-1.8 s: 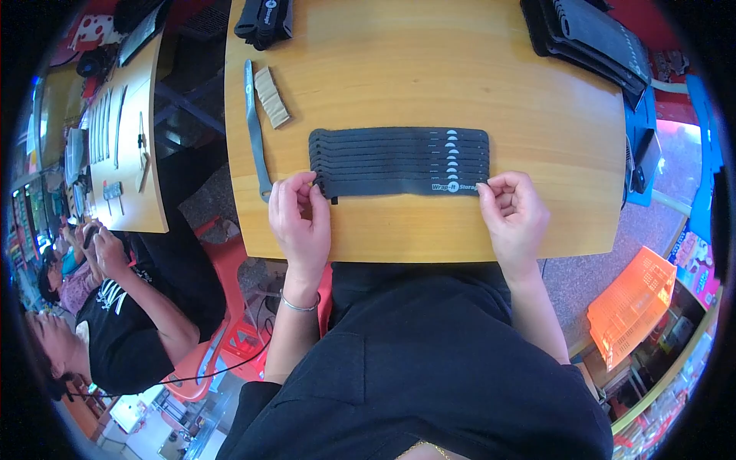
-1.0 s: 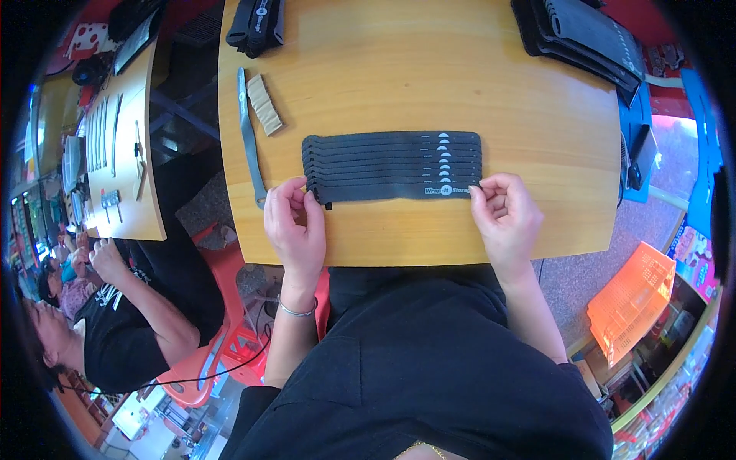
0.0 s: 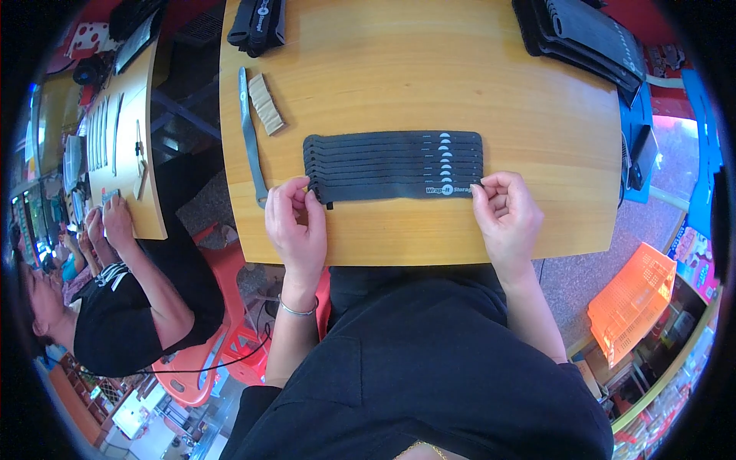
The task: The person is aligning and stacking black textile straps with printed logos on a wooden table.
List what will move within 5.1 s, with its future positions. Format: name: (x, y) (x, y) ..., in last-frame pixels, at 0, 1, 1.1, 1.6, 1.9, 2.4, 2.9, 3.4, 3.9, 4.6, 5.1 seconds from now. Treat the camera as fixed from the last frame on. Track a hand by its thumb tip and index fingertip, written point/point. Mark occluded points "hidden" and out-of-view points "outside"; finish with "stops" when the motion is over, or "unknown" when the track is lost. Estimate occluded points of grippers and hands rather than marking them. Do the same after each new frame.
black strap with white logo: (250, 136) (250, 136) (250, 136) (250, 136) (250, 136) (250, 136) (250, 136) (241, 122) (199, 202) (414, 262) (397, 230)
left hand: (310, 189)/(308, 179) (310, 190)/(310, 180) (309, 190)/(310, 180) (311, 188)/(311, 178) (344, 214)/(340, 182) (397, 224)/(384, 172) (380, 227)/(360, 170) (256, 147)/(232, 139) (207, 206)/(208, 194) (367, 273)/(371, 245) (321, 228)/(322, 212)
right hand: (479, 184)/(490, 181) (480, 183)/(492, 176) (480, 182)/(492, 176) (489, 177)/(495, 171) (453, 215)/(454, 184) (412, 237)/(425, 185) (458, 227)/(478, 180) (464, 225)/(489, 184) (475, 244)/(506, 202) (468, 251)/(459, 229) (471, 226)/(476, 212)

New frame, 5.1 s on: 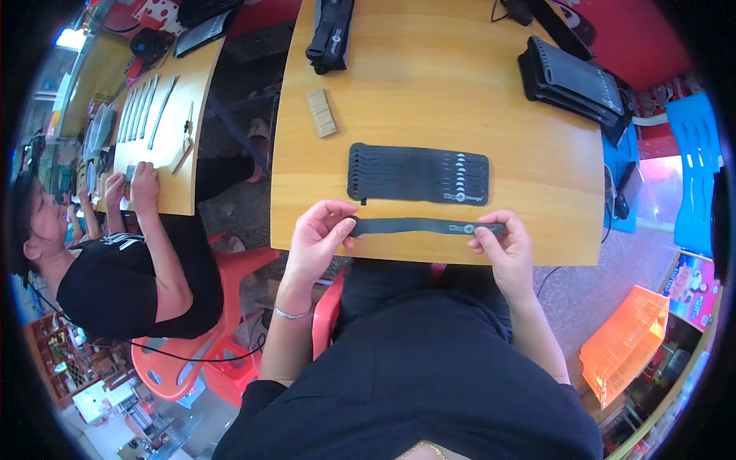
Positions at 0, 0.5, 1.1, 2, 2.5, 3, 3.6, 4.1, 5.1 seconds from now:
black strap with white logo: (422, 224) (424, 212) (421, 201) stops
left hand: (356, 218)/(359, 206) (351, 206)/(353, 196) (352, 199)/(355, 188) (355, 196)/(347, 180) stops
right hand: (481, 228)/(485, 217) (488, 224)/(488, 214) (494, 210)/(496, 199) (492, 208)/(501, 193) unknown

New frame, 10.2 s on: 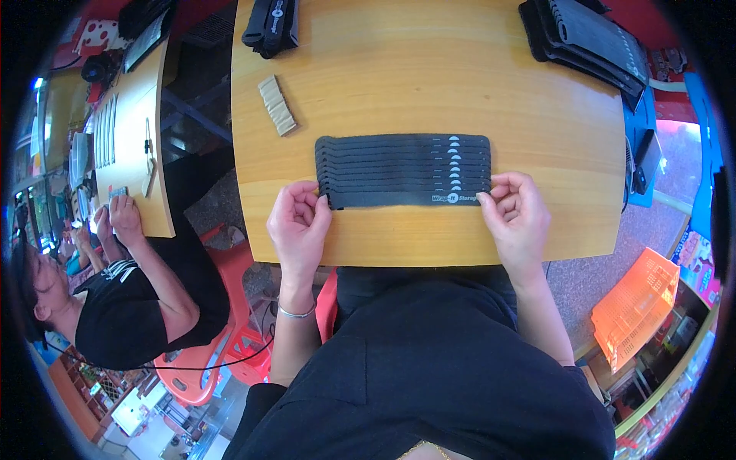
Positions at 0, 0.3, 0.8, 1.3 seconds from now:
left hand: (325, 197)/(318, 185) (325, 197)/(317, 185) (324, 195)/(318, 185) (375, 228)/(362, 195)

